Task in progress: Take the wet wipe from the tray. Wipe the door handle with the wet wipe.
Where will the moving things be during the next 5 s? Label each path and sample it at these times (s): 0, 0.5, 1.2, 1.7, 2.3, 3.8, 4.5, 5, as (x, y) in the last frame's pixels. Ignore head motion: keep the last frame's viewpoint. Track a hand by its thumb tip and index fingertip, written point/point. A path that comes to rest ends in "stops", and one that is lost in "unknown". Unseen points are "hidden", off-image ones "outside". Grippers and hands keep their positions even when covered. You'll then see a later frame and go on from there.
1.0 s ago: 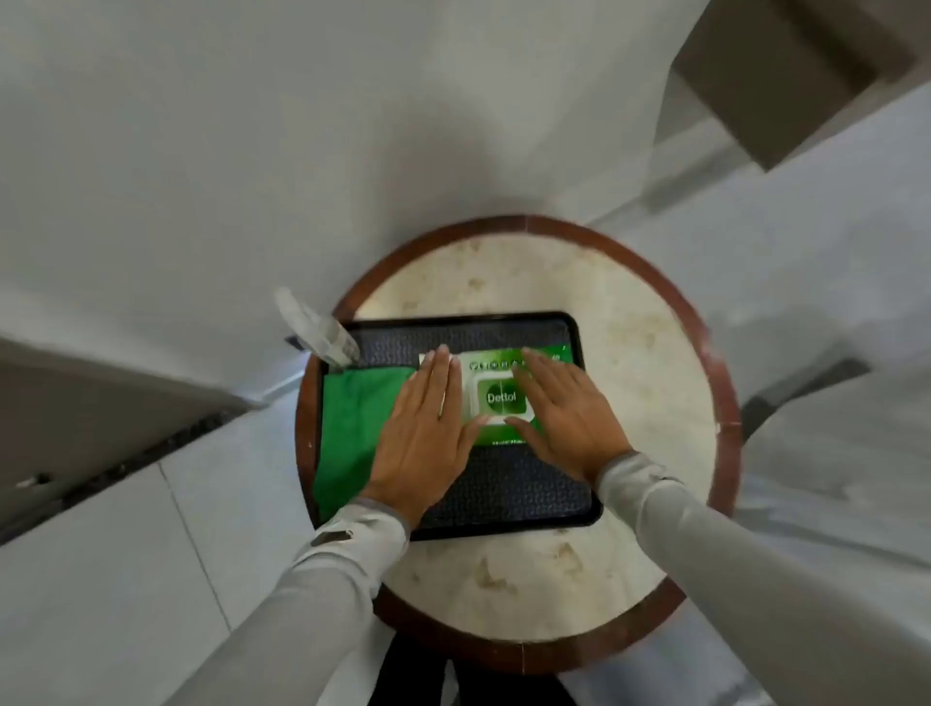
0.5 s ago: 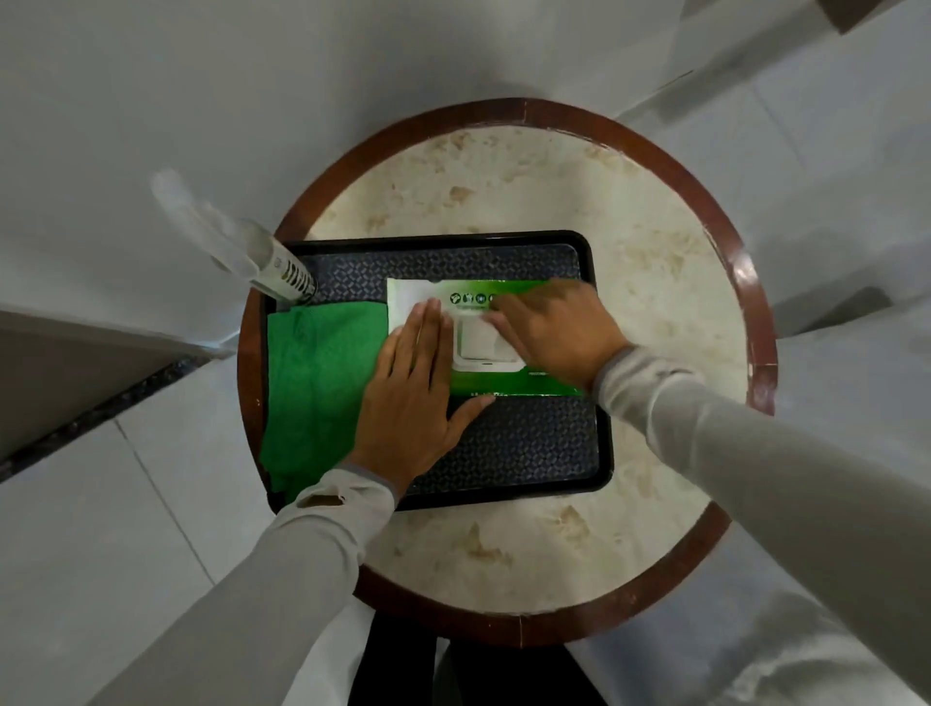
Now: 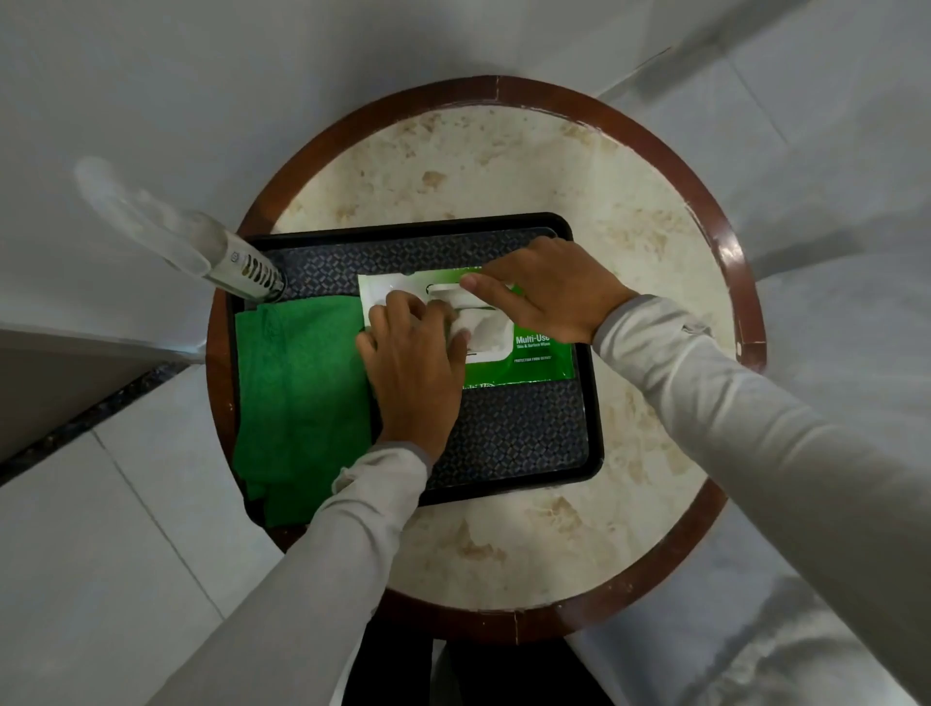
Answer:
left hand: (465, 330)/(441, 320) (398, 366)/(376, 327) unknown
right hand: (464, 273)/(481, 297) (472, 368)/(478, 339) unknown

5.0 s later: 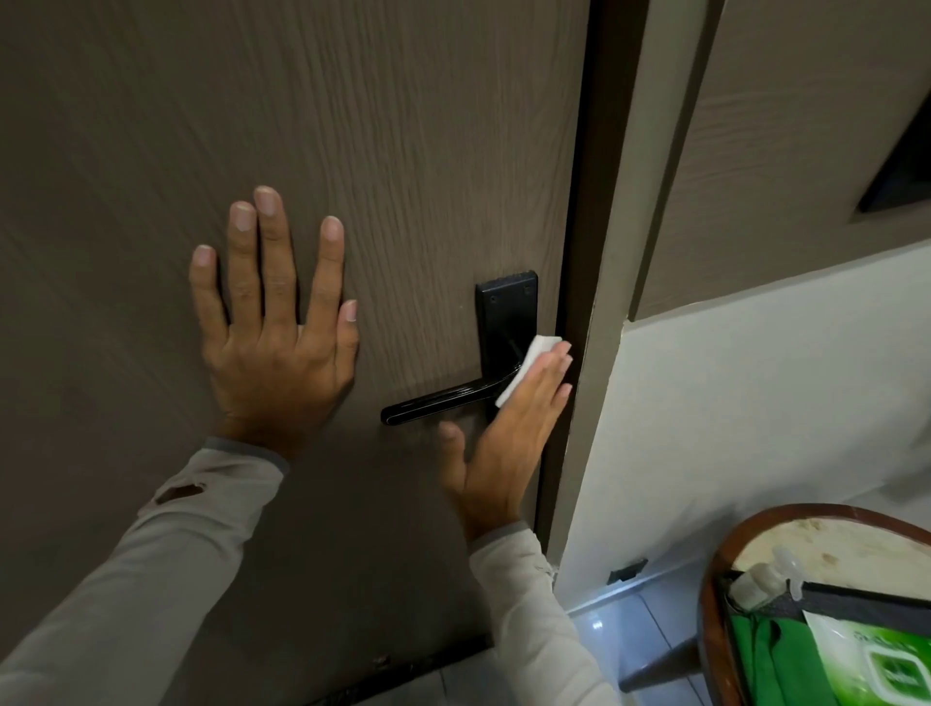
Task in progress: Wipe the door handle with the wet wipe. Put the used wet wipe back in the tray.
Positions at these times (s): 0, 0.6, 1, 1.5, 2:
white folded wet wipe: (529, 368) (430, 391) (539, 443) (845, 481) outside
left hand: (332, 294)/(305, 219) (336, 295)/(311, 218) (338, 323)/(321, 267) (847, 475)/(833, 461) outside
right hand: (447, 410)/(543, 353) (426, 430)/(434, 391) (561, 460)/(535, 429) (913, 463)/(868, 461) outside

